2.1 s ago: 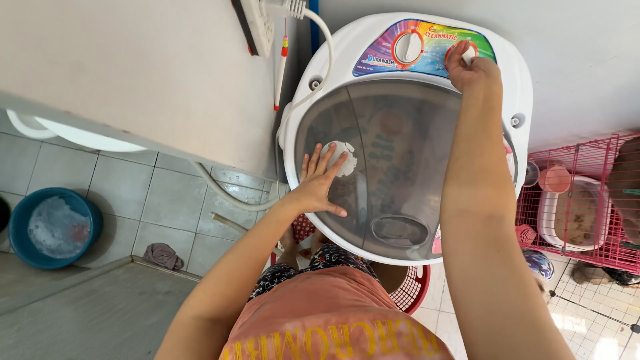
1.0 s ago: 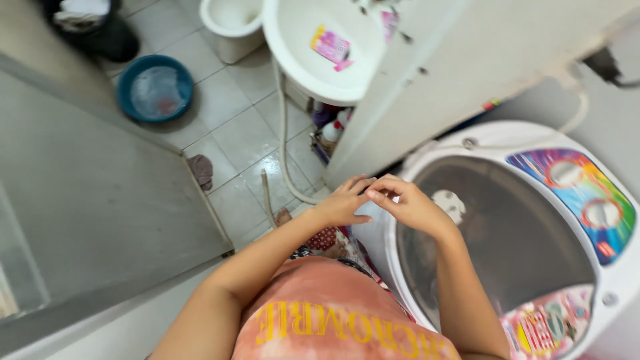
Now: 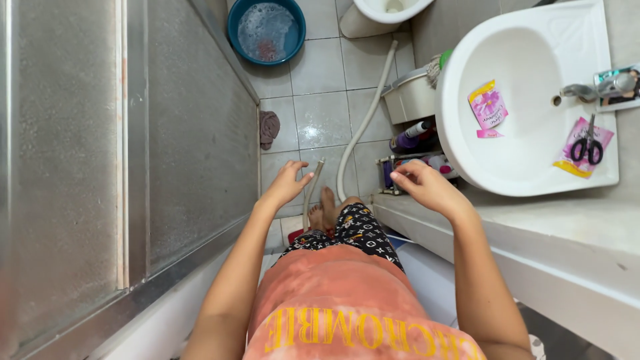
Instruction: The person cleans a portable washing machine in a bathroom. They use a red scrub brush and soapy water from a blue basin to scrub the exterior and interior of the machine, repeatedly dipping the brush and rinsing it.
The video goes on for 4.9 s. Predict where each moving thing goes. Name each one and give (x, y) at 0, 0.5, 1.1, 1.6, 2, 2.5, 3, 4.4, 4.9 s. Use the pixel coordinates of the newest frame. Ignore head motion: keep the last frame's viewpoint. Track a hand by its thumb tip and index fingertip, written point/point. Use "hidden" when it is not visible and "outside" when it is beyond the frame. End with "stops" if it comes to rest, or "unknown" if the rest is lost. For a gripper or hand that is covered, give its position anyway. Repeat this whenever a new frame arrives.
spin mop with green head: (443, 62) (443, 62) (443, 62) (443, 62) (414, 24) outside outside outside outside
left hand: (312, 175)/(306, 165) (289, 121)/(283, 115) (306, 17)/(305, 18) outside outside outside outside outside outside
right hand: (393, 177)/(395, 176) (352, 107)/(356, 112) (353, 21)/(357, 22) outside outside outside outside (519, 0)/(519, 8) outside

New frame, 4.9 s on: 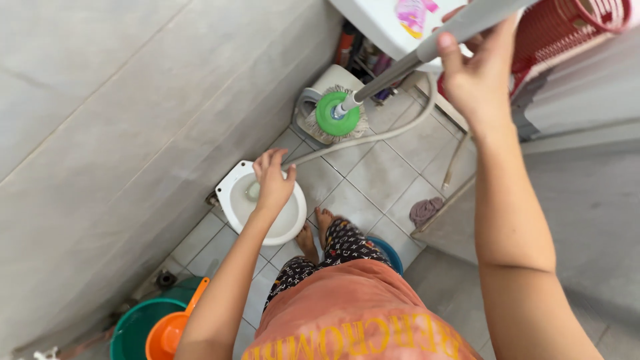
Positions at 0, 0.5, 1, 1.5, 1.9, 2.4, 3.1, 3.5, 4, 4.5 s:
spin mop with green head: (337, 114) (439, 128) (461, 95) (458, 67) (451, 78) (459, 95) stops
left hand: (294, 168)/(288, 152) (369, 155)/(369, 138) (424, 122)/(423, 114) (457, 104)/(452, 102) (452, 106)/(446, 105) (443, 112)/(437, 111) (361, 190)/(359, 186) (339, 217)/(338, 214) (345, 235)/(345, 231) (347, 243)/(346, 240)
right hand: (442, 38)/(479, 7) (573, 86)/(616, 65) (560, 27)/(607, 21) outside outside (502, 17)/(511, 5) (403, 212)/(402, 208) (388, 263)/(387, 260) (579, 333)/(571, 336) (590, 346)/(574, 331)

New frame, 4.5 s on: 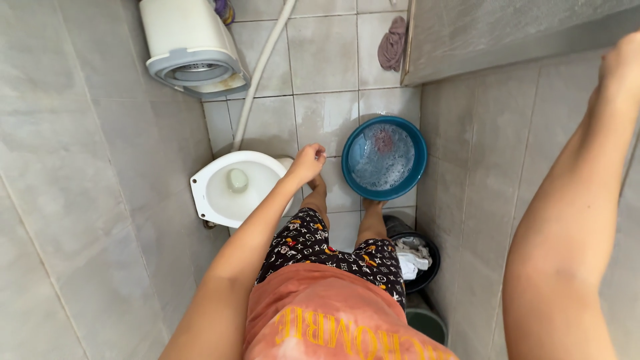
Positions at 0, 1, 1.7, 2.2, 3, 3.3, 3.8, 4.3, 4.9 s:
blue plastic basin: (384, 158) (384, 158) (384, 158) (384, 158) (349, 89) (345, 82) (341, 88) stops
red scrub brush: (383, 141) (383, 141) (383, 141) (383, 141) (383, 141) (383, 141) (383, 141) (334, 77) (333, 83)
left hand: (324, 155)/(323, 152) (338, 136)/(336, 133) (338, 134)/(334, 133) (317, 123)/(316, 123) (306, 92)/(296, 93) (303, 92)/(293, 94) (298, 88)/(287, 91) (316, 101)/(308, 86) (333, 111)/(319, 96)
right hand: (639, 26)/(612, 25) outside (495, 90)/(487, 116) (390, 63)/(393, 64) (364, 38)/(370, 40) (355, 24)/(357, 24) (333, 60)/(330, 56) (351, 76)/(332, 82) (347, 80)/(324, 76)

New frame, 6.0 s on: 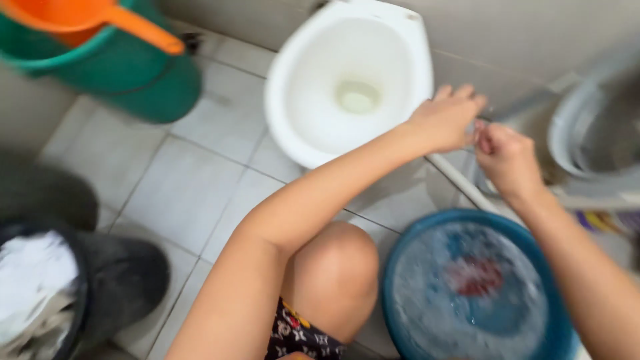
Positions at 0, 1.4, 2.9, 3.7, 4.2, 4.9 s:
orange water dipper: (65, 12) outside (533, 249) (638, 287) (416, 74) (371, 85)
red scrub brush: (474, 276) (474, 276) (511, 307) (501, 283) (494, 268) (490, 267)
left hand: (470, 138)/(475, 107) outside (452, 267)/(464, 257) (481, 268)/(501, 263) (335, 144)/(347, 130) (438, 138)/(426, 119)
right hand: (478, 145)/(480, 143) (333, 67)/(336, 65) (532, 296)/(512, 295) (524, 268)/(513, 264) (498, 243)/(494, 240) (466, 283)/(492, 273)

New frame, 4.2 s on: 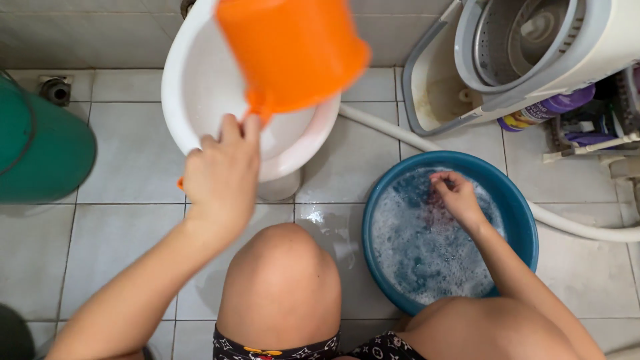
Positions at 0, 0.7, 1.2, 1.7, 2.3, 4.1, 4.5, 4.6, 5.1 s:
orange water dipper: (290, 48) (253, 72) (265, 72) stops
white mop bucket with gray rim: (515, 58) (515, 58) (519, 95) (511, 82) (499, 61) hidden (495, 71) (497, 63) (493, 46)
red scrub brush: (438, 203) (436, 202) (425, 217) (437, 219) (429, 227) (432, 213) (434, 222) (448, 223) (531, 23)
left hand: (235, 153)/(239, 133) (342, 105)/(325, 90) (549, 57)/(520, 48) unknown
right hand: (434, 180)/(430, 178) (422, 225)/(439, 206) (422, 235)/(439, 197) (436, 218)/(462, 200) (474, 215)/(468, 214) (420, 236)/(440, 207) (432, 221)/(451, 205) (457, 217)/(458, 201) (524, 39)/outside

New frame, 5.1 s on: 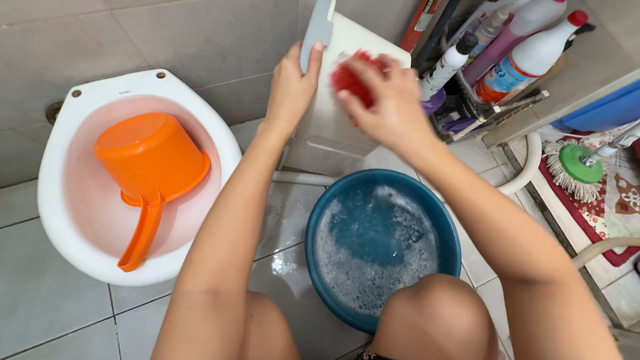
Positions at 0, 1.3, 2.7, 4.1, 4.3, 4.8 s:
white mop bucket with gray rim: (335, 105) (326, 106) (324, 110) (318, 120) (323, 111) (320, 108)
red scrub brush: (357, 80) (371, 90) (341, 26) (295, 52) (336, 14) (411, 63)
left hand: (319, 45)/(311, 44) (308, 82)/(301, 54) (257, 61)/(271, 90) (245, 65)/(269, 79) (245, 67)/(269, 80) (263, 49)/(263, 84)
right hand: (354, 96)/(360, 62) (355, 122)/(368, 52) (333, 45)/(341, 3) (295, 72)/(293, 29) (313, 36)/outside (393, 89)/(412, 55)

